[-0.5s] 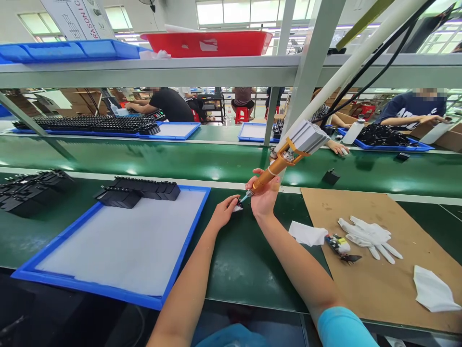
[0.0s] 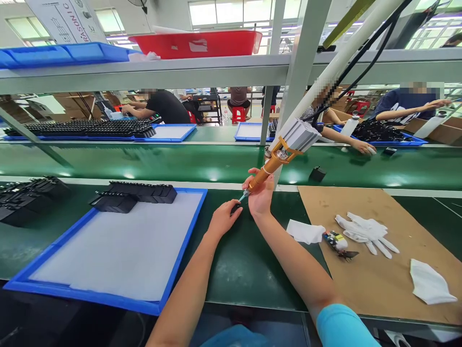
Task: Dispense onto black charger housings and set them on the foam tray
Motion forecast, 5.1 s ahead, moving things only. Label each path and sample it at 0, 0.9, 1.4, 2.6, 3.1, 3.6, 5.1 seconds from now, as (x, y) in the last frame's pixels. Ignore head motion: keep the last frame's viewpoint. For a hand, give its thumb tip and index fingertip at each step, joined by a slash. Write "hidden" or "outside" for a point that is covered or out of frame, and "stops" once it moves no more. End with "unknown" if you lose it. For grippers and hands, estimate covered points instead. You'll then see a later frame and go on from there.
orange glue dispenser with teal nozzle: (273, 164) (273, 163) (274, 163) (269, 163) (264, 166) (263, 166) (273, 167)
black charger housing: (235, 207) (220, 201) (213, 206) (131, 200) (134, 204) stops
black charger housing: (317, 174) (317, 174) (317, 174) hidden hidden (244, 174) (226, 219)
left hand: (241, 208)/(241, 204) (215, 193)/(220, 191) (201, 191)/(214, 186) (147, 194)/(139, 180) unknown
right hand: (273, 173)/(261, 171) (272, 174)/(264, 170) (259, 174)/(262, 171) (251, 178)/(256, 172) (248, 180)/(251, 179) (248, 179)/(251, 177) (251, 178)/(254, 175)

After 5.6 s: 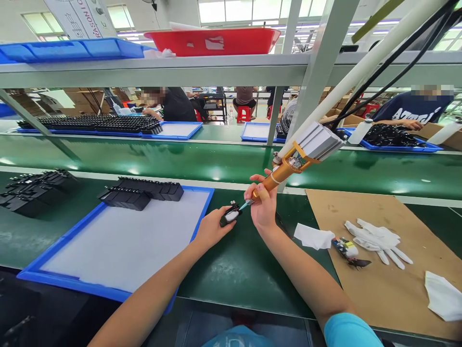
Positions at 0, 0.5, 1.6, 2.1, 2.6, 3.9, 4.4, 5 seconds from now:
orange glue dispenser with teal nozzle: (283, 172) (284, 173) (280, 178) (281, 177) (281, 174) (285, 168) (288, 165) (289, 162)
black charger housing: (230, 216) (229, 215) (235, 220) (233, 215) (230, 216) (194, 196) (185, 204) (185, 204)
black charger housing: hidden hidden hidden hidden hidden hidden (262, 214) (245, 222)
left hand: (233, 222)/(233, 209) (233, 221)/(233, 209) (240, 227)/(241, 211) (239, 223)/(236, 213) (235, 218)/(236, 209) (199, 197)/(194, 187) (236, 215)/(232, 200) (246, 229)/(250, 213)
right hand: (259, 184)/(265, 178) (260, 184)/(261, 182) (255, 194)/(256, 186) (257, 193)/(258, 184) (260, 188)/(264, 176) (267, 179)/(270, 171) (270, 174)/(274, 165) (269, 173)/(273, 165)

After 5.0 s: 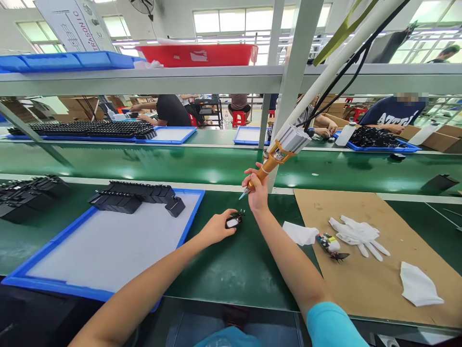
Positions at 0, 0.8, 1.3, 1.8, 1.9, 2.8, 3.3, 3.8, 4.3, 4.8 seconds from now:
orange glue dispenser with teal nozzle: (271, 163) (263, 173) stops
black charger housing: (233, 222) (219, 214) (218, 214) (222, 214) (224, 216) (221, 214) (221, 214) (223, 215) (216, 211) (210, 207)
left hand: (234, 228)/(239, 213) (225, 219)/(220, 213) (224, 220)/(219, 212) (225, 222)/(226, 206) (227, 223)/(228, 207) (226, 221)/(225, 209) (227, 218)/(230, 210) (225, 219)/(231, 212) (228, 223)/(231, 216) (215, 212)/(214, 202)
right hand: (253, 174)/(257, 166) (241, 184)/(246, 178) (243, 184)/(245, 180) (244, 185)/(245, 178) (244, 186)/(244, 179) (244, 188)/(243, 180) (248, 183)/(248, 175) stops

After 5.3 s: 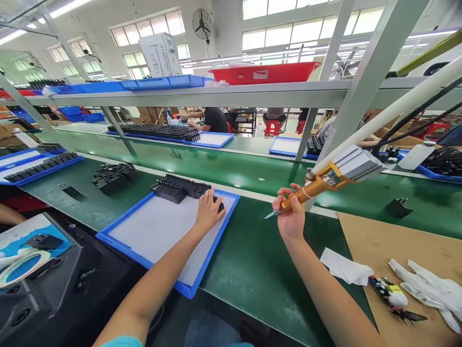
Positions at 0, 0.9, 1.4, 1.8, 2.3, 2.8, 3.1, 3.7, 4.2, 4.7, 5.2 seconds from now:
orange glue dispenser with teal nozzle: (313, 189) (318, 187) (319, 187) (318, 187) (319, 188) (315, 189) (317, 187) (316, 187) (321, 184) (333, 180) (326, 182)
black charger housing: (214, 200) (202, 203) (205, 209) (205, 211) (207, 208) (187, 197) (186, 198) (180, 196) (177, 194) (187, 197) (187, 197)
black charger housing: (219, 205) (213, 202) (217, 208) (217, 209) (218, 206) (193, 197) (192, 199) (187, 197) (183, 196) (192, 199) (192, 199)
black charger housing: (398, 208) (398, 208) (398, 208) (398, 208) (398, 208) (398, 208) (398, 208) (398, 208) (398, 208) (398, 208) (319, 180)
left hand: (223, 209)/(222, 200) (198, 193)/(208, 188) (200, 200)/(211, 193) (201, 203)/(211, 195) (207, 201)/(211, 193) (196, 200)/(186, 188) (192, 205)/(180, 189) (190, 201)/(171, 191) (192, 194)/(172, 185) (270, 194)/(267, 178) (278, 196)/(276, 183)
right hand: (293, 196)/(292, 187) (295, 194)/(296, 185) (295, 195)/(295, 185) (294, 194)/(295, 185) (294, 195)/(295, 186) (293, 195)/(294, 186) (291, 195)/(294, 186) (292, 194)/(294, 186) (299, 190)/(302, 183) (315, 186)/(320, 187) (310, 186)/(313, 187)

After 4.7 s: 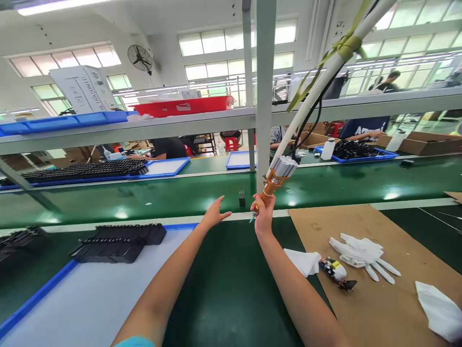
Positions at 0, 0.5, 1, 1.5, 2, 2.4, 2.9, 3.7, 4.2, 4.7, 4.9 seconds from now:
orange glue dispenser with teal nozzle: (270, 187) (265, 190) (263, 192) (262, 193) (260, 194) (256, 196) (251, 202) (250, 202) (247, 204) stops
black charger housing: (242, 200) (239, 198) (206, 253) (195, 252) (186, 252) (190, 255) (184, 246) (175, 245) stops
left hand: (229, 212)/(224, 197) (237, 212)/(234, 199) (224, 266)/(229, 243) (224, 264)/(227, 247) (220, 259)/(227, 244) (221, 274)/(227, 248) (218, 258)/(219, 242) (216, 257)/(217, 243) (220, 259)/(220, 243) stops
right hand: (258, 196)/(263, 196) (253, 198)/(257, 197) (248, 201)/(252, 196) (246, 203)/(249, 197) (242, 205)/(245, 198) (238, 208)/(241, 201) (229, 216)/(233, 207) (230, 215)/(231, 214) (231, 219)/(233, 208) (225, 225)/(227, 218) (225, 224)/(228, 214)

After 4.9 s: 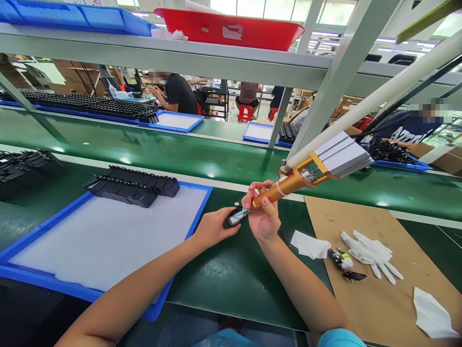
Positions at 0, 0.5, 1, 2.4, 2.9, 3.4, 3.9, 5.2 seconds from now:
orange glue dispenser with teal nozzle: (289, 183) (293, 181) (293, 179) (294, 178) (294, 178) (294, 178) (294, 178) (300, 177)
black charger housing: (235, 217) (227, 215) (229, 216) (229, 211) (214, 212) (194, 213) (200, 203) (153, 189)
left hand: (236, 226)/(237, 211) (228, 223)/(230, 210) (236, 218)/(240, 210) (236, 213)/(235, 209) (211, 193)/(223, 195) (200, 189)/(216, 193) (197, 182)/(215, 185) (161, 194)/(147, 177)
right hand: (262, 197)/(264, 187) (270, 192)/(270, 181) (269, 190)/(271, 180) (269, 189)/(271, 179) (269, 188)/(271, 178) stops

